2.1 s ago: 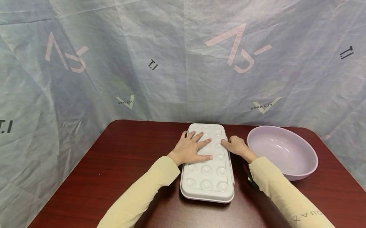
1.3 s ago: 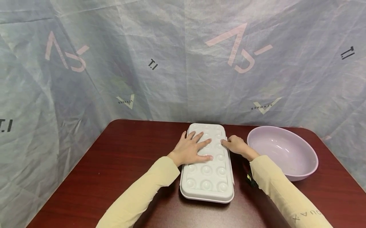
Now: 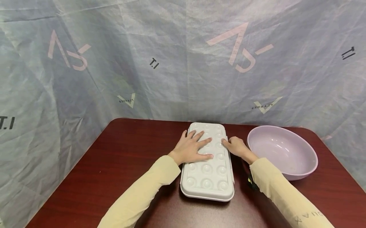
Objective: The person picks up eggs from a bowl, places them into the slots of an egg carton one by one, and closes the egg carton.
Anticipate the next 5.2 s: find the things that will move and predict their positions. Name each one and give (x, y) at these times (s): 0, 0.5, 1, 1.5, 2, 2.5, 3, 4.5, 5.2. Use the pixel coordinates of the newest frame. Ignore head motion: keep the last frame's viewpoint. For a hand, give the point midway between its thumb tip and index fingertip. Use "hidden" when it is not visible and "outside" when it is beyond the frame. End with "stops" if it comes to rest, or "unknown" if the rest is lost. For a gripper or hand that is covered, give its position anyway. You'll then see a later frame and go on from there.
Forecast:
right hand: (227, 144) (229, 153) (232, 170) (233, 177) (232, 180) (231, 180) (231, 180) (228, 173) (229, 174)

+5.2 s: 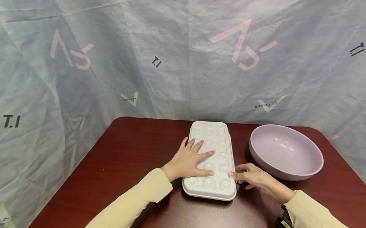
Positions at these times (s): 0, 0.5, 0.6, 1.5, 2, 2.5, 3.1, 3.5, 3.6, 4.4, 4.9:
right hand: (232, 173) (234, 177) (234, 177) (233, 178) (233, 182) (233, 180) (233, 181) (232, 171) stops

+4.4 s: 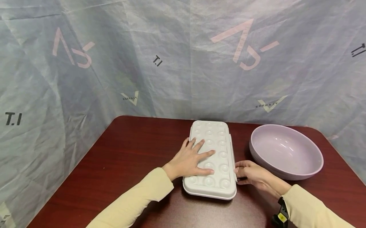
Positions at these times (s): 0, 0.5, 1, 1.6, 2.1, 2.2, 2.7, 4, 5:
right hand: (232, 171) (235, 170) (233, 171) (230, 179) (231, 179) (231, 179) (230, 178) (234, 149) (227, 136)

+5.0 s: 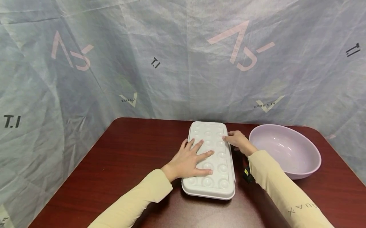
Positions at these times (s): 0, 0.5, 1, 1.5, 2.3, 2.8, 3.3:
right hand: (226, 136) (226, 139) (227, 139) (226, 142) (230, 172) (230, 178) unknown

